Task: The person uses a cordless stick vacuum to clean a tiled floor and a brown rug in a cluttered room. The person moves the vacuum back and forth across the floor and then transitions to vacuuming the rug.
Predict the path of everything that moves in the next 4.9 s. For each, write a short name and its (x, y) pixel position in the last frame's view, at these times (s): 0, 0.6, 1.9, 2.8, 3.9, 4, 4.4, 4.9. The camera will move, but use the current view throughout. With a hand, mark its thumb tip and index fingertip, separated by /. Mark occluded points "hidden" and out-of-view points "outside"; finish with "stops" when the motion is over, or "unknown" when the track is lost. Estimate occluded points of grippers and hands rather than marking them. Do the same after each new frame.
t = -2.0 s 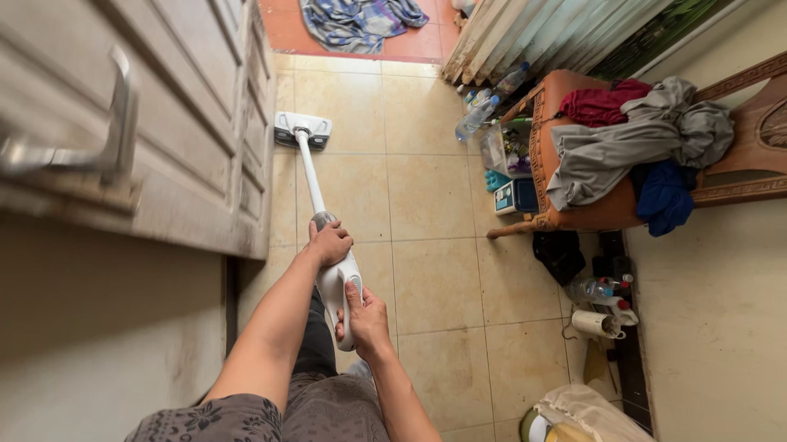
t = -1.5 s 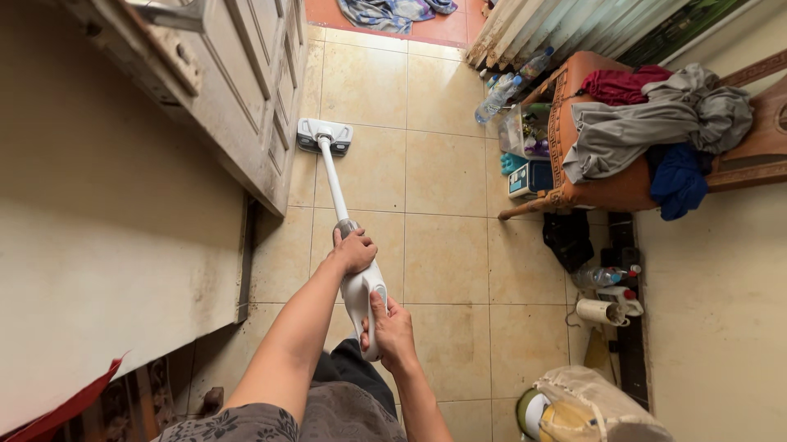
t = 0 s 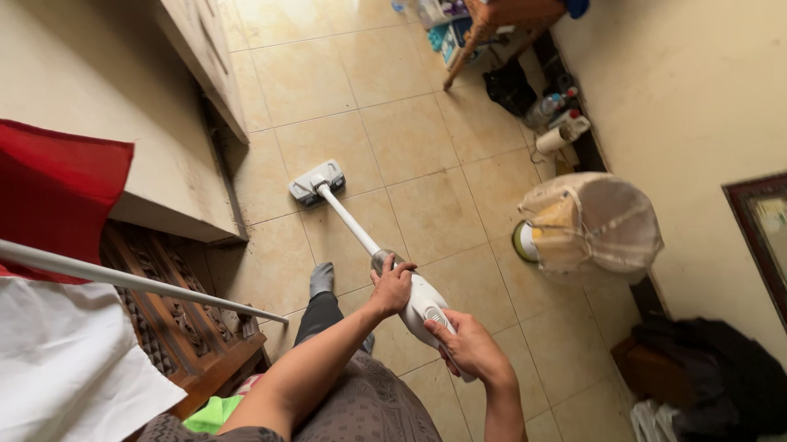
white cordless stick vacuum: (382, 262) (351, 236) (298, 47) (389, 188) (406, 133) (397, 111) (365, 43) (366, 24)
left hand: (407, 279)/(411, 278) (369, 253)/(375, 255) (319, 74)/(328, 76) (410, 211)/(417, 211) (422, 162)/(426, 163) (413, 142)/(418, 143) (381, 77)/(386, 79) (383, 53)/(389, 61)
right hand: (427, 319)/(427, 331) (373, 292)/(373, 304) (308, 78)/(318, 89) (416, 233)/(419, 245) (432, 162)/(437, 189) (422, 137)/(425, 164) (382, 53)/(385, 82) (389, 23)/(396, 57)

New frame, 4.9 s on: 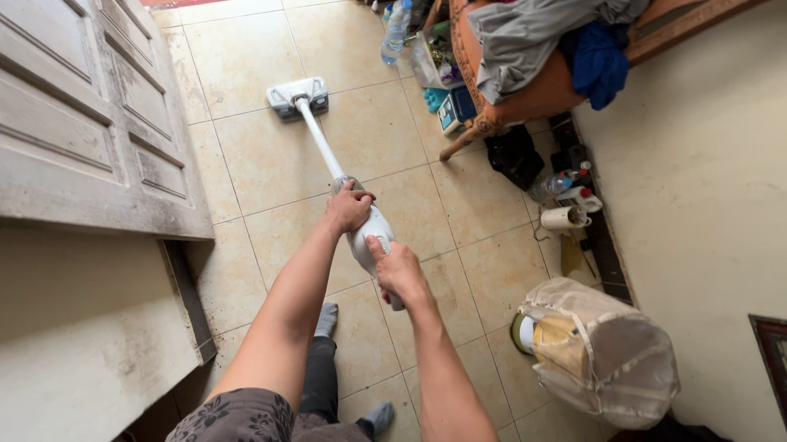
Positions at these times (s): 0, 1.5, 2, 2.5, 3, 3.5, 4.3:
white cordless stick vacuum: (343, 188) outside (495, 400) (480, 273) (440, 179) (467, 236) (517, 413)
left hand: (366, 199)/(374, 199) outside (499, 380)/(499, 375) (484, 277)/(488, 275) (440, 195)/(441, 193) (469, 247)/(470, 239) (512, 400)/(507, 381)
right hand: (369, 233)/(379, 264) outside outside (510, 351)/(516, 362) (451, 241)/(461, 256) (491, 306)/(498, 322) outside

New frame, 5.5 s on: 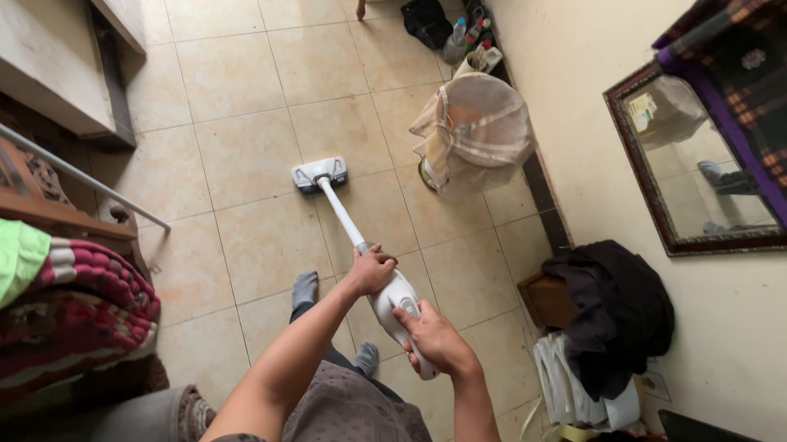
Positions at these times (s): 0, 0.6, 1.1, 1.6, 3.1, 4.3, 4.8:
white cordless stick vacuum: (366, 254) (364, 262) (308, 154) (252, 81) (335, 260) (157, 65) (164, 79)
left hand: (390, 262)/(395, 266) (386, 269)/(391, 267) (336, 173)/(341, 171) (276, 106)/(280, 105) (368, 257)/(368, 259) (198, 85)/(204, 87) (208, 99)/(214, 102)
right hand: (396, 309)/(407, 322) (402, 310)/(402, 331) (334, 177)/(339, 201) (262, 96)/(269, 123) (387, 293)/(387, 310) (175, 81)/(178, 108) (193, 92)/(192, 123)

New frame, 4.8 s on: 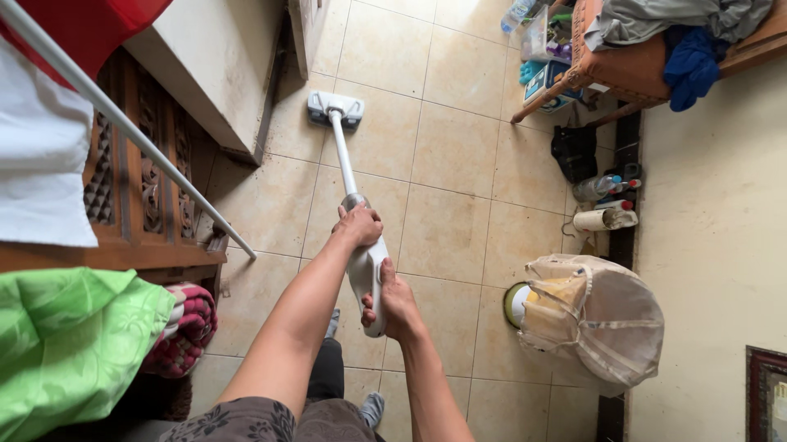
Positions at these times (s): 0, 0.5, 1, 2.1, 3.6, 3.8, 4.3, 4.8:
white cordless stick vacuum: (355, 205) (370, 329) (383, 420) (290, 245) (342, 287) (386, 322) (406, 295) (366, 244)
left hand: (379, 224)/(380, 221) (398, 326)/(394, 322) (398, 395)/(401, 383) (322, 260)/(323, 257) (356, 280)/(338, 271) (402, 311)/(397, 305) (406, 293)/(399, 281) (373, 250)/(364, 238)
right hand: (389, 258)/(371, 280) (428, 398)/(412, 419) outside (321, 315)/(303, 328) (383, 356)/(377, 374) (447, 386)/(445, 400) (488, 371)/(489, 362) (451, 300)/(443, 283)

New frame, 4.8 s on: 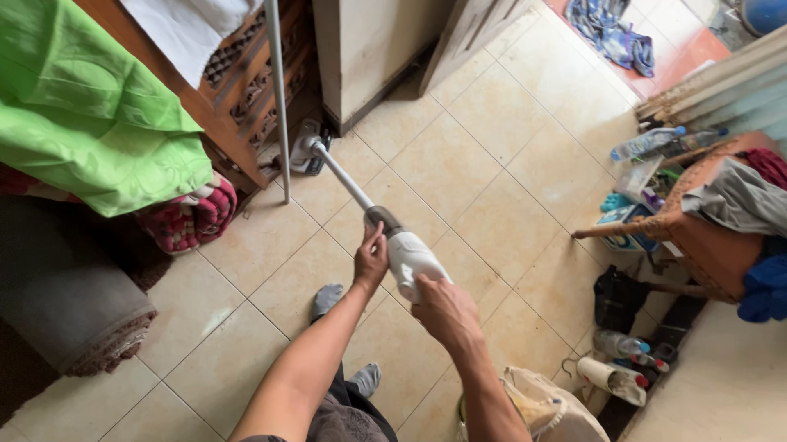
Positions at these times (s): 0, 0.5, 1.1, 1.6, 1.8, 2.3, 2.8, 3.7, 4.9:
white cordless stick vacuum: (380, 221) (364, 162) (349, 193) (380, 261) (393, 310) (405, 369) (400, 398) (304, 385) outside
left hand: (383, 236)/(382, 223) (375, 178)/(374, 170) (351, 209)/(354, 200) (389, 263)/(393, 255) (403, 308)/(413, 303) (421, 360)/(426, 352) (423, 380)/(429, 372) (329, 352)/(333, 337) outside
right hand: (418, 306)/(420, 289) (401, 226)/(407, 216) (371, 270)/(380, 261) (406, 354)/(412, 350) (422, 421)/(425, 414) outside outside outside outside

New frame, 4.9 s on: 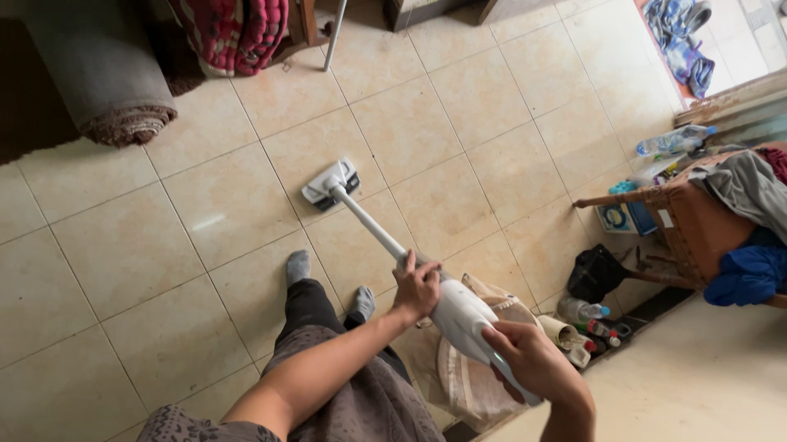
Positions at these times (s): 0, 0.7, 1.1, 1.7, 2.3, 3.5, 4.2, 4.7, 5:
white cordless stick vacuum: (412, 264) (320, 185) (275, 171) (336, 258) (354, 247) (98, 201) outside outside outside
left hand: (435, 283)/(435, 275) (344, 203)/(344, 201) (310, 187)/(318, 188) (373, 260)/(375, 249) (395, 249)/(385, 235) (158, 194)/(148, 180) (44, 179)/(21, 177) outside outside
right hand: (485, 329)/(480, 349) (347, 229)/(355, 251) (312, 211)/(300, 233) (412, 303)/(399, 312) (437, 278)/(439, 280) (132, 214)/(153, 218) outside outside outside

